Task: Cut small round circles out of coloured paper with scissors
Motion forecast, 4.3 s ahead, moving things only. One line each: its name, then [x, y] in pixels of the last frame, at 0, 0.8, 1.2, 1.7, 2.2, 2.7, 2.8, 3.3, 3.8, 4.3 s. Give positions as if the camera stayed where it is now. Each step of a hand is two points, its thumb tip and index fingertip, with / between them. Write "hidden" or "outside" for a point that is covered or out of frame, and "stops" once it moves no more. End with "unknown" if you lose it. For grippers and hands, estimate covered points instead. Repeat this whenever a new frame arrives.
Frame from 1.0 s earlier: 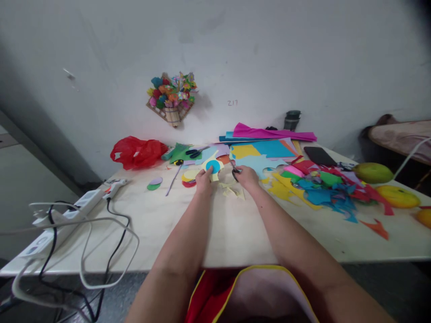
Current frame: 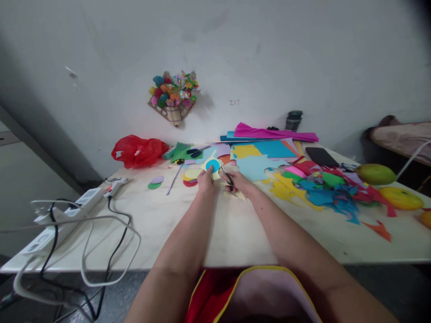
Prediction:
pale yellow paper with blue circle template: [212, 166] [213, 167] [218, 170] [220, 172] [221, 174] [219, 172] [217, 169] [210, 166] [213, 167] [218, 169]
black-handled scissors: [226, 176] [230, 173] [235, 175] [236, 174] [237, 173] [238, 174] [238, 174] [235, 178] [236, 182] [236, 185]
left hand: [214, 162]/[210, 169] [215, 164]/[210, 167] [220, 168]/[216, 168] [220, 171]/[217, 171] [221, 173]/[217, 173] [220, 171]/[217, 171] [218, 169]/[214, 169] [212, 165]/[207, 165] [214, 166]/[209, 168] [219, 168]/[212, 170]
right hand: [218, 175]/[223, 179] [222, 173]/[227, 177] [226, 176]/[231, 180] [229, 173]/[232, 180] [228, 175]/[234, 181] [228, 176]/[234, 178] [228, 175]/[233, 178] [231, 184]/[236, 185] [232, 189]/[240, 188] [229, 190]/[234, 190]

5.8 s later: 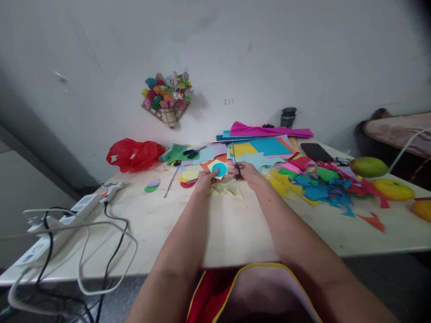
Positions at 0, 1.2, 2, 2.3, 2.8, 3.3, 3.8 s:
pale yellow paper with blue circle template: [219, 169] [221, 167] [211, 165] stops
black-handled scissors: [237, 167] [234, 162] [225, 174] stops
left hand: [222, 169]/[219, 170] [226, 169]/[222, 170] [216, 166]/[211, 168] [215, 165]/[209, 169] [214, 166]/[209, 169] [215, 166]/[210, 168] [211, 161]/[209, 169]
right hand: [228, 170]/[232, 166] [224, 164]/[230, 162] [218, 173]/[223, 177] stops

